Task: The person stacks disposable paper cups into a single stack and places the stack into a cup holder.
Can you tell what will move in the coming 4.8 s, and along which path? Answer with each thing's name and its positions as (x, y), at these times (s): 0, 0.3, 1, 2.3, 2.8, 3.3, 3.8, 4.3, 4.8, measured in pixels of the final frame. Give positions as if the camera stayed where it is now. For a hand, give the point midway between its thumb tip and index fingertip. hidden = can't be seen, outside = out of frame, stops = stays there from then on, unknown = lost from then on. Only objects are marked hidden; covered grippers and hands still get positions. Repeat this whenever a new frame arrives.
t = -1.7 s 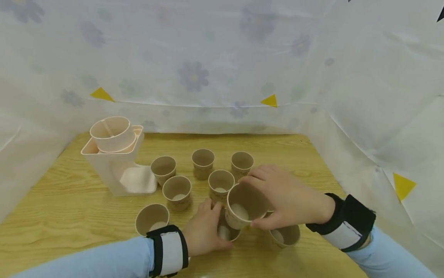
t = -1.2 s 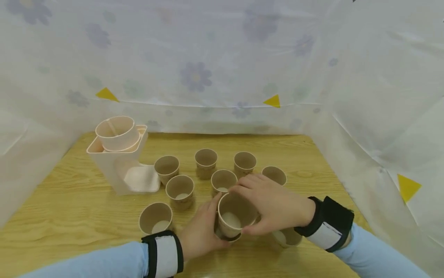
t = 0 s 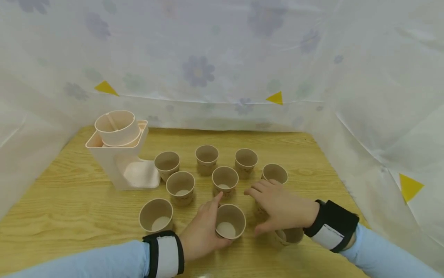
brown paper cup: (261, 210) (265, 200) (265, 200) (233, 216) (228, 220) (230, 221) (230, 221) (230, 221) hidden
brown paper cup: (285, 236) (285, 236) (285, 236) (285, 236) (285, 236) (285, 236) (275, 231) (262, 199) (224, 211)
right hand: (249, 211) (264, 195) (266, 197) (233, 213) (226, 220) (248, 218) (275, 231) (260, 198) (232, 210)

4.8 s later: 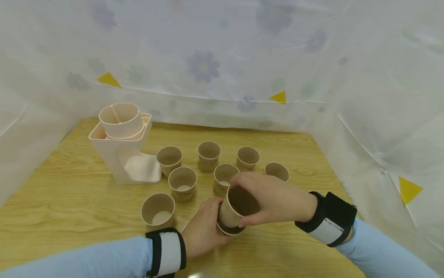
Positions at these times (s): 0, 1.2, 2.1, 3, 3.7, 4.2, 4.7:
brown paper cup: (239, 205) (228, 215) (227, 217) (230, 215) hidden hidden hidden
brown paper cup: (225, 177) (225, 177) (225, 179) (238, 173) (240, 208) (234, 213) (233, 216)
right hand: (236, 207) (226, 222) (224, 176) (239, 168) (240, 205) (234, 213) (241, 199)

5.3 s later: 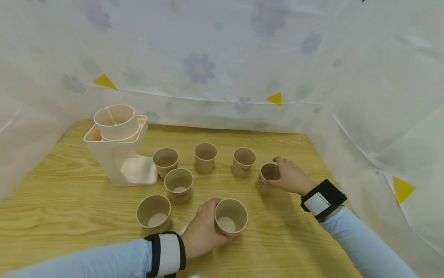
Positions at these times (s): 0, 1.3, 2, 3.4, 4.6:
brown paper cup: (268, 178) (268, 174) (238, 209) (233, 217) hidden
brown paper cup: (243, 161) (243, 161) (243, 161) (243, 162) (241, 204)
right hand: (272, 171) (272, 168) (241, 205) (248, 155) (247, 192)

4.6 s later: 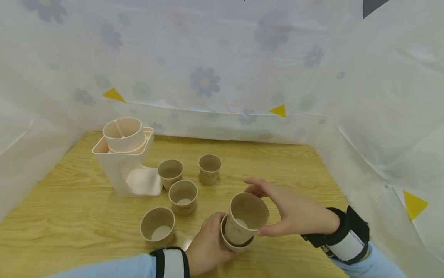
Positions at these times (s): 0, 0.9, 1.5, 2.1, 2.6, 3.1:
brown paper cup: (246, 218) (238, 229) stops
left hand: (236, 236) (236, 236) (230, 229) (177, 216) (173, 220) (171, 219)
right hand: (251, 205) (242, 225) (238, 236) stops

